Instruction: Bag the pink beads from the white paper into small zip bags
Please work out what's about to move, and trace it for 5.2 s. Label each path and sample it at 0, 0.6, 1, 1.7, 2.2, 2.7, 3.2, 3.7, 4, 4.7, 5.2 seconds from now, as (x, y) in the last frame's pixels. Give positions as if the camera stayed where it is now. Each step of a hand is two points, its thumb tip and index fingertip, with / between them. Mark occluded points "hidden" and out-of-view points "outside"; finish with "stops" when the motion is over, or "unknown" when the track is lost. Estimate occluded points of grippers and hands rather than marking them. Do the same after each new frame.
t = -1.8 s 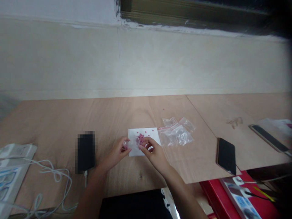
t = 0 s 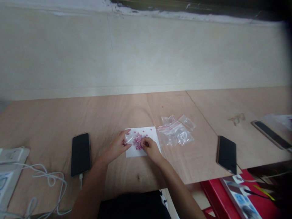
larger clear zip bag: (134, 140) (135, 140) (134, 139) (135, 137) (132, 137) (128, 142) (130, 154) (133, 162) (137, 164) (140, 164) (136, 165)
left hand: (130, 145)/(130, 131) (133, 143)/(134, 130) (133, 142)/(134, 129) (131, 138)/(133, 127) (128, 139)/(126, 127) (122, 146)/(116, 135) (128, 147)/(129, 148) (132, 149)/(132, 151) (132, 152)/(133, 155) (135, 153)/(134, 157) (128, 157)/(128, 160)
right hand: (143, 145)/(142, 146) (141, 144)/(141, 146) (141, 144)/(141, 145) (141, 145)/(141, 146) (141, 141)/(141, 143) (141, 138)/(143, 144) (137, 148)/(138, 151) (137, 147)/(137, 150) (137, 151)/(137, 152) (139, 151)/(138, 153) (140, 155)/(140, 157)

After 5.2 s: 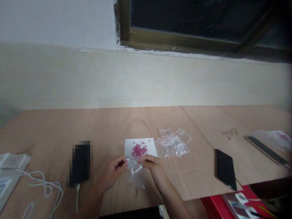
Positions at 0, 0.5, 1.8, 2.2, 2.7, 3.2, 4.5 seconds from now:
larger clear zip bag: (136, 172) (151, 153) (160, 149) (161, 153) (162, 149) (162, 152) (164, 144)
black smartphone with white cable: (80, 164) (80, 164) (88, 155) stops
left hand: (129, 163)/(128, 168) (104, 150)/(103, 144) (97, 149)/(91, 139) (83, 156)/(75, 148) (86, 158)/(81, 152) (86, 162)/(80, 152) (129, 178)/(129, 184)
right hand: (140, 160)/(140, 164) (156, 145)/(156, 148) (165, 144)/(165, 148) (167, 148)/(167, 152) (168, 144)/(169, 147) (168, 148)/(169, 151) (171, 139)/(170, 143)

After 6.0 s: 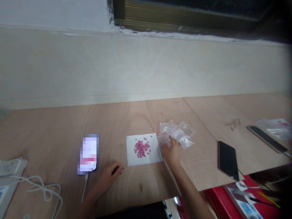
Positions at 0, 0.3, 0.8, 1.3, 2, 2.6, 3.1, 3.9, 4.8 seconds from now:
small clear zip bag: hidden (167, 140) (152, 150) (128, 161) (126, 173) (125, 174) (124, 161) (122, 159) (123, 170)
left hand: (123, 167)/(121, 173) (121, 167)/(120, 173) (127, 164)/(130, 162) (125, 167)/(122, 171) (131, 183)/(125, 188) (128, 172)/(127, 179) (124, 169)/(120, 174) (120, 165)/(127, 154) (124, 179)/(127, 163)
right hand: (166, 144)/(169, 136) (170, 143)/(173, 136) (158, 155)/(159, 145) (139, 165)/(139, 154) (128, 176)/(132, 183) (126, 170)/(130, 176) (128, 167)/(128, 168) (126, 167)/(127, 168) (127, 166)/(129, 173)

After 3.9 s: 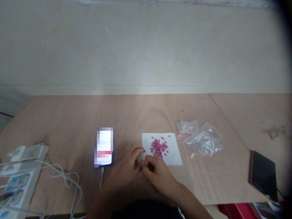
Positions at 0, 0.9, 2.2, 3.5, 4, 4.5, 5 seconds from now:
small clear zip bag: (141, 159) (143, 172) (142, 160) (144, 161) (142, 156) (142, 158) (141, 156)
left hand: (138, 165)/(145, 154) (145, 184)/(148, 166) (146, 168)/(144, 152) (149, 169)/(146, 154) (144, 164)/(142, 149) (144, 166)/(143, 151) (144, 163)/(143, 148)
right hand: (146, 169)/(148, 172) (147, 168)/(150, 176) (161, 159)/(159, 159) (156, 162)/(154, 161) (170, 141)/(167, 139) (169, 142)/(167, 144) (168, 140)/(167, 141)

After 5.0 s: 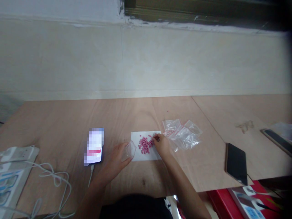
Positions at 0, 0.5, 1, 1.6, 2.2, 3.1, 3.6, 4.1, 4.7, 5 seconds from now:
left hand: (130, 157)/(130, 145) (132, 160)/(131, 148) (130, 157)/(130, 144) (132, 158)/(131, 146) (131, 159)/(130, 146) (129, 158)/(128, 145) (130, 161)/(130, 148) (133, 158)/(133, 148) (131, 163)/(130, 150) (131, 158)/(131, 146)
right hand: (154, 138)/(153, 139) (136, 151)/(135, 152) (151, 135)/(150, 137) (139, 146)/(138, 146) (147, 138)/(146, 139) (157, 135)/(155, 134) (156, 139)/(154, 140) (136, 153)/(135, 150) (154, 142)/(152, 141) (155, 140)/(152, 141)

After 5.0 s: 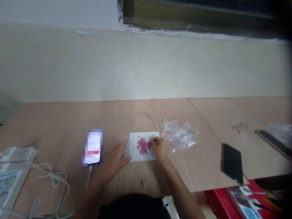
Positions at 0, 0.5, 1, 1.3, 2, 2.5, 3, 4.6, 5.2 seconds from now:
small clear zip bag: (127, 151) (127, 155) (129, 149) (132, 153) (132, 158) (134, 161) (133, 161) (121, 151) (121, 152)
small clear zip bag: hidden hidden hidden hidden hidden hidden (170, 133) (171, 134) (171, 139)
left hand: (129, 158)/(129, 146) (128, 163)/(128, 150) (130, 157)/(130, 145) (130, 157)/(128, 146) (128, 161)/(126, 148) (127, 155)/(128, 156) (131, 155)/(130, 158) (117, 144)/(116, 145) (117, 149)/(117, 143)
right hand: (153, 141)/(150, 142) (153, 142)/(151, 142) (140, 145)/(139, 146) (132, 157)/(133, 149) (139, 151)/(140, 154) (139, 155)/(140, 155) (135, 155)/(135, 157) (172, 141)/(171, 134) (177, 139)/(174, 135)

